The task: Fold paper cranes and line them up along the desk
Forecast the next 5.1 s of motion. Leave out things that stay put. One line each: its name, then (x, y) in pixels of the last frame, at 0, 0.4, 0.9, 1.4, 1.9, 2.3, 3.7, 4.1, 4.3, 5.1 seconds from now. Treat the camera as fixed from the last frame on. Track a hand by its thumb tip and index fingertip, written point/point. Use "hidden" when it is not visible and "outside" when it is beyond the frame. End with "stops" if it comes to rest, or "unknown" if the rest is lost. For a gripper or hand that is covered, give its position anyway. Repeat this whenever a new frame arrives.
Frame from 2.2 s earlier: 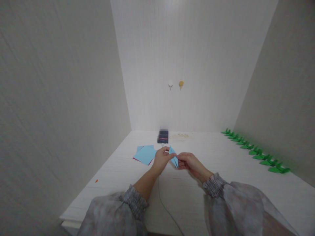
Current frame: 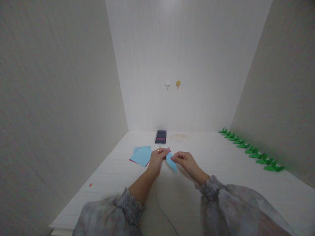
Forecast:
folded light blue origami paper: (171, 162) (171, 164) (174, 164) (175, 164) (171, 154) (174, 157) (171, 161) (172, 162) (171, 162) (177, 162)
left hand: (170, 149)/(170, 152) (171, 150)/(168, 157) (166, 147)/(167, 154) (172, 153)/(169, 158) (167, 149)/(165, 152) (175, 161)/(171, 157) (176, 161)/(172, 163) (176, 164)/(171, 165) (176, 162)/(172, 165) (176, 172)/(174, 158)
right hand: (171, 158)/(173, 161) (170, 160)/(172, 165) (171, 160)/(172, 165) (171, 161)/(172, 164) (174, 155)/(174, 156) (176, 154)/(177, 152) (174, 153)/(176, 159) (181, 150)/(180, 154) (174, 156)/(176, 160) (177, 157)/(181, 162)

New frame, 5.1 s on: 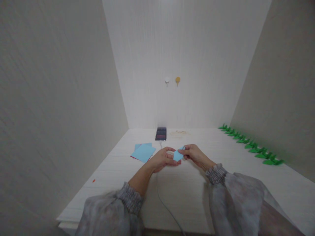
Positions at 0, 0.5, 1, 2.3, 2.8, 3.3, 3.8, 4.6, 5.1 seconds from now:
left hand: (178, 164)/(175, 152) (175, 159)/(172, 149) (175, 155)/(171, 149) (178, 159)/(172, 151) (176, 156)/(172, 151) (178, 160)/(177, 156) (178, 162)/(176, 157) stops
right hand: (178, 151)/(182, 155) (181, 148)/(184, 152) (179, 148)/(183, 152) (176, 152)/(179, 157) (178, 152)/(179, 156) (179, 165)/(177, 163) (179, 165)/(177, 164) (178, 160)/(179, 161) (179, 158)/(179, 152)

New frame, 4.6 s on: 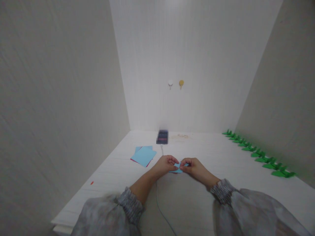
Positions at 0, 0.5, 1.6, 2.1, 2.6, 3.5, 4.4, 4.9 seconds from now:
right hand: (180, 168)/(181, 169) (180, 166)/(181, 159) (179, 165)/(180, 167) (180, 165)/(180, 167) (179, 163)/(182, 160) (180, 164)/(180, 154) (183, 166)/(180, 156) (180, 167)/(178, 157)

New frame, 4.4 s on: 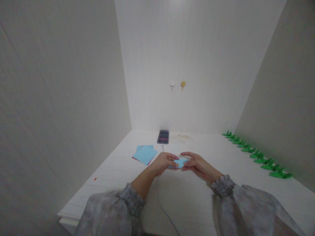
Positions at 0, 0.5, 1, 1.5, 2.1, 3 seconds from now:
left hand: (179, 166)/(179, 159) (181, 170)/(183, 161) (179, 164)/(178, 155) (180, 155)/(173, 147) (181, 156)/(175, 152) (181, 163)/(178, 153)
right hand: (185, 164)/(182, 154) (183, 165)/(181, 156) (183, 162)/(182, 154) (180, 158)/(183, 158) (179, 162)/(179, 162) (180, 167)/(178, 165)

